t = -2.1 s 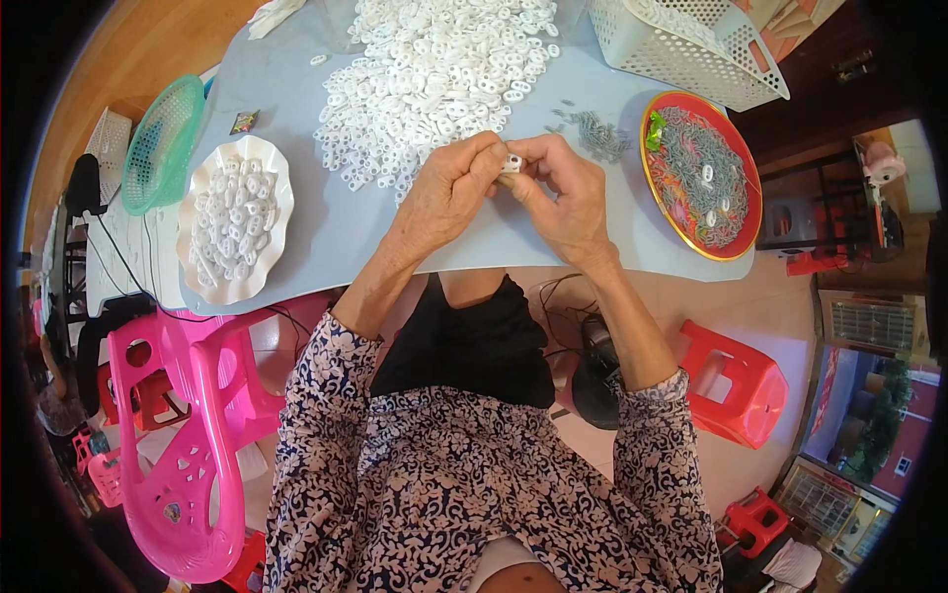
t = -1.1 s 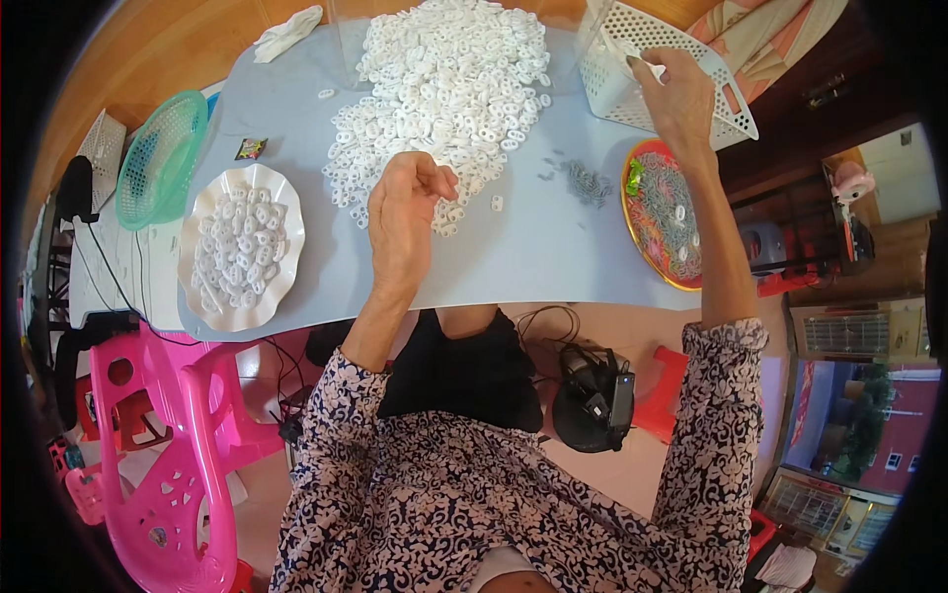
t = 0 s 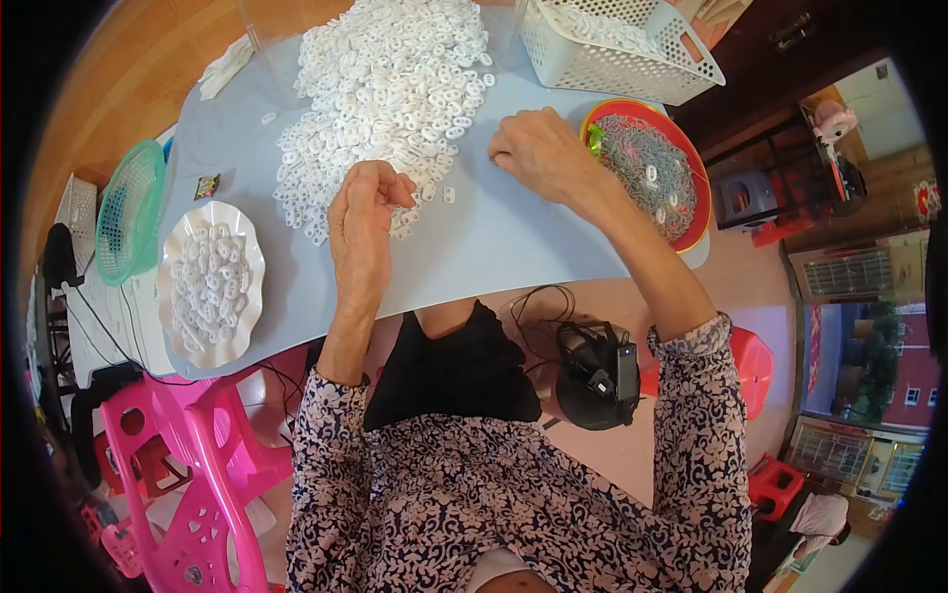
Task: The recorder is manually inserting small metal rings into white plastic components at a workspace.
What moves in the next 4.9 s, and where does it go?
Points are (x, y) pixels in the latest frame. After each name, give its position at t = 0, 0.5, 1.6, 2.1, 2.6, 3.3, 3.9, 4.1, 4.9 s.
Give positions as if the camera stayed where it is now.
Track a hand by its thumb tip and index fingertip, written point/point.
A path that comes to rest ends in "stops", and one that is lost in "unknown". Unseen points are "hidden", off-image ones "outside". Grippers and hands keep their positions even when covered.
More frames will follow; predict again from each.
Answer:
white oval plastic component: (449, 194) (449, 194) (449, 194) (449, 194) (440, 189) (428, 182) (426, 169) (427, 172) (434, 195)
left hand: (368, 168)/(397, 179) (373, 168)/(402, 186) (378, 151)/(389, 137) (429, 196)/(439, 179) (444, 193)/(444, 190) (417, 177)/(429, 179) (414, 173)/(421, 165) (421, 178)/(424, 182) (425, 196)/(434, 200)
right hand: (504, 155)/(503, 152) (514, 133)/(517, 132) (481, 189)/(470, 177) (498, 194)/(494, 181) (493, 196)/(490, 184) (439, 186)/(432, 175) (439, 183)/(432, 178) (440, 181)/(440, 174) (453, 185)/(448, 165)

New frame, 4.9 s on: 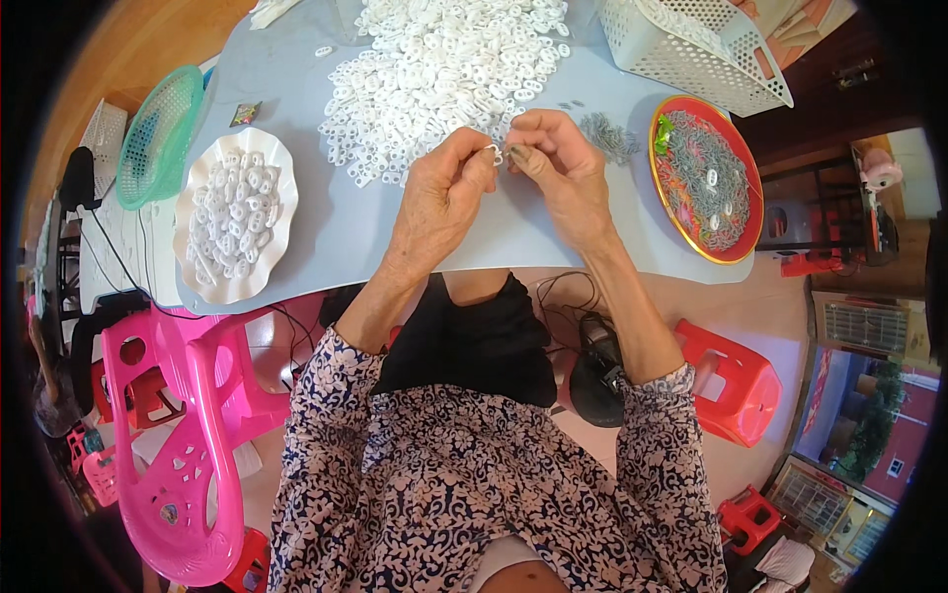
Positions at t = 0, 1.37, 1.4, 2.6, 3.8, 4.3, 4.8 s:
white oval plastic component: (496, 154) (505, 160) (505, 161) (504, 154) (540, 139) (516, 144) (511, 144)
white oval plastic cover piece: hidden hidden hidden hidden (502, 114) (498, 146) (498, 137)
left hand: (487, 153)/(494, 160) (498, 163)/(500, 168) (499, 165)/(502, 170) (504, 167)/(506, 173) (493, 117)/(501, 109) (496, 154)/(493, 129) (485, 131)/(492, 121)
right hand: (518, 147)/(515, 126) (518, 148)/(514, 153) (517, 149)/(514, 155) (517, 148)/(513, 159) (548, 134)/(537, 133) (528, 136)/(511, 137) (523, 146)/(512, 133)

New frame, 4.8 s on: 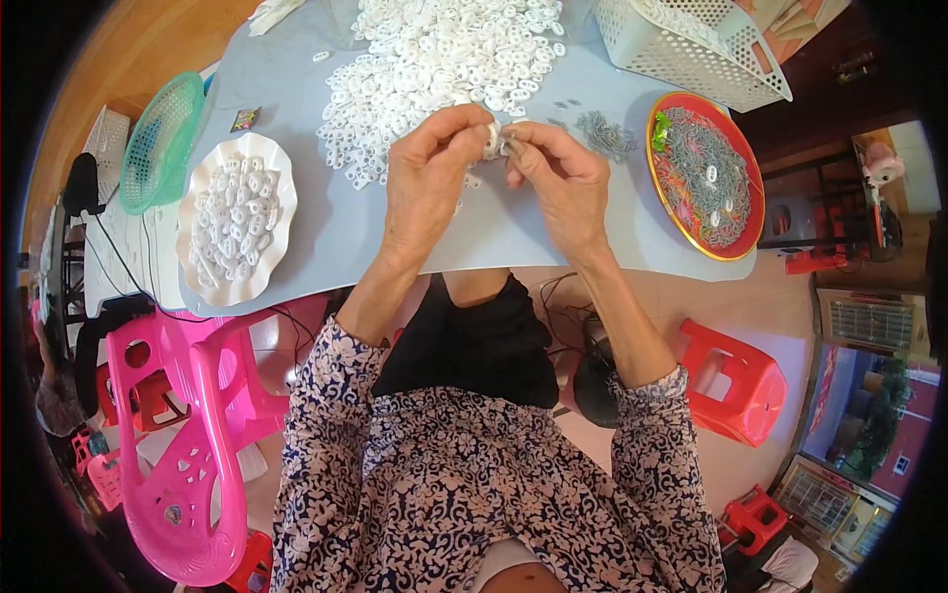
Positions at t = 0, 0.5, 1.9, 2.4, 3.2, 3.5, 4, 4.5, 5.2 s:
white oval plastic component: (505, 145) (500, 158) (502, 150) (510, 156) (509, 154) (510, 158) (519, 160) (520, 157) (512, 162)
white oval plastic cover piece: (492, 138) (492, 137) (507, 131) (511, 145) (517, 141) (515, 145) (521, 156) (522, 152) hidden
left hand: (479, 133)/(486, 123) (487, 121)/(493, 123) (493, 130)/(497, 148) (494, 139)/(499, 155) (499, 137)/(501, 159) (498, 135)/(499, 162) (504, 145)/(498, 175) (506, 141)/(503, 170) (477, 117)/(485, 141)
right hand: (517, 146)/(506, 134) (508, 154)/(511, 129) (512, 149)/(514, 122) (503, 166)/(504, 130) (516, 156)/(518, 131) (509, 167)/(513, 133) (509, 167)/(518, 152) (505, 170)/(516, 146) (520, 168)/(511, 149)

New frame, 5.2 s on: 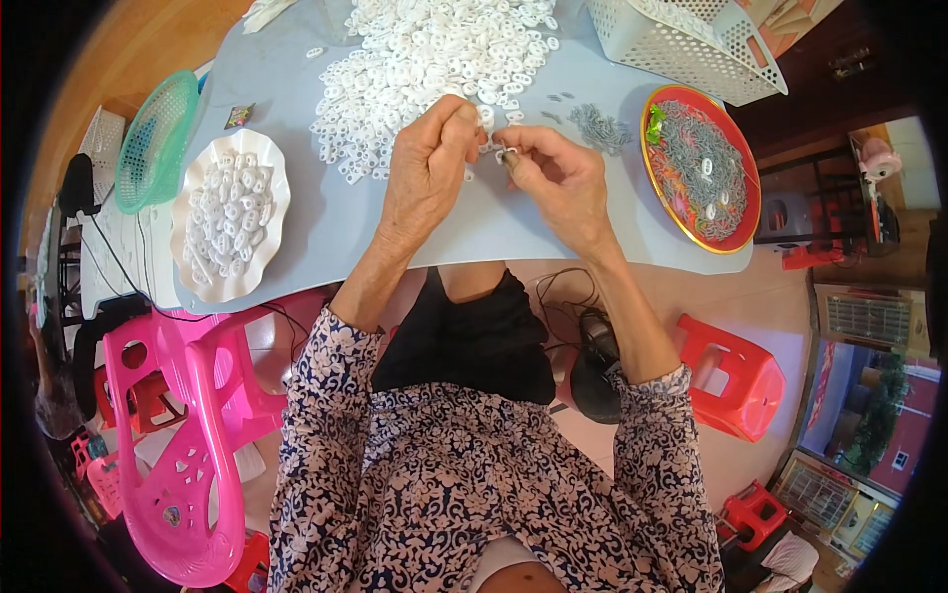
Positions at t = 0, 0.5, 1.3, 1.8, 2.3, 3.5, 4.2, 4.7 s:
left hand: (467, 109)/(476, 134) (475, 116)/(482, 135) (489, 127)/(505, 133) (498, 135)/(509, 149) (488, 126)/(496, 139) (483, 118)/(492, 139) (497, 133)/(493, 149) (499, 133)/(503, 148)
right hand: (512, 161)/(502, 142) (534, 167)/(532, 157) (522, 159)/(517, 164) (523, 153)/(525, 170) (513, 141)/(504, 158) (510, 144)/(507, 158) (520, 143)/(513, 148) (521, 143)/(519, 129)

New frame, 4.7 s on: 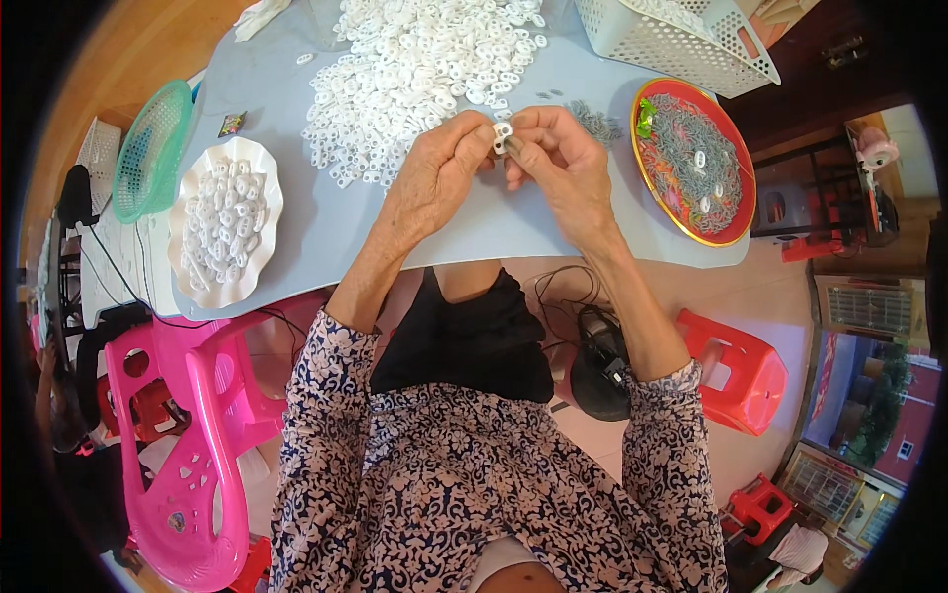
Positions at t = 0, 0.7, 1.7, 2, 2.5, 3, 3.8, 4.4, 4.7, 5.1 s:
white oval plastic component: (499, 147) (494, 147) (489, 124) outside hidden hidden hidden hidden hidden hidden
white oval plastic component: hidden hidden hidden hidden hidden hidden (488, 117) (464, 139) (453, 147) (458, 153)
left hand: (487, 133)/(492, 148) (481, 134)/(480, 158) (456, 125)/(471, 138) (412, 131)/(437, 137) (425, 135)/(445, 134) (418, 141)/(441, 140) (439, 141)/(457, 139) (452, 140)/(465, 142) (432, 136)/(458, 159) (441, 149)/(458, 146)
right hand: (509, 142)/(508, 128) (488, 161)/(492, 130) (503, 123)/(495, 109) outside (569, 62)/(567, 54) (517, 118)/(513, 111) (501, 126)/(506, 124) (481, 138)/(481, 137) (478, 148)/(471, 132) (564, 94)/(562, 86)

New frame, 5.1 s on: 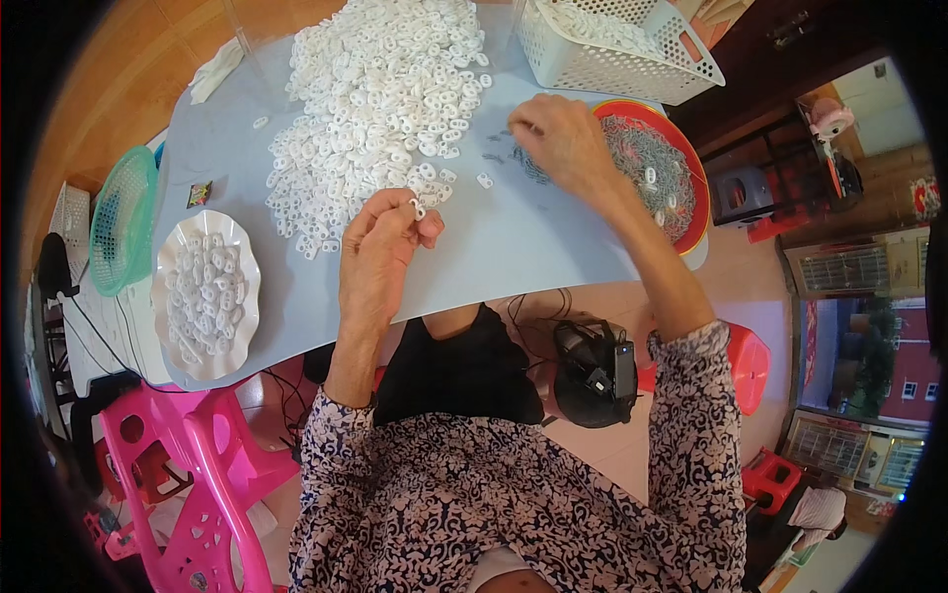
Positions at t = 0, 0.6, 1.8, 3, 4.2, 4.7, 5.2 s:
white oval plastic component: (418, 209) (425, 217) (428, 216) (430, 214) (436, 209) (438, 217) (427, 215)
left hand: (401, 207)/(417, 202) (412, 212)/(425, 209) (416, 212)/(430, 213) (427, 214)/(433, 215) (439, 217)/(440, 219) (439, 225)/(440, 220) (428, 222)/(433, 222)
right hand: (512, 133)/(510, 124) (509, 142)/(514, 139) (491, 150)/(493, 144) (445, 204)/(444, 178) (442, 199)/(446, 210) (445, 201)/(448, 210) (443, 203)/(439, 200)

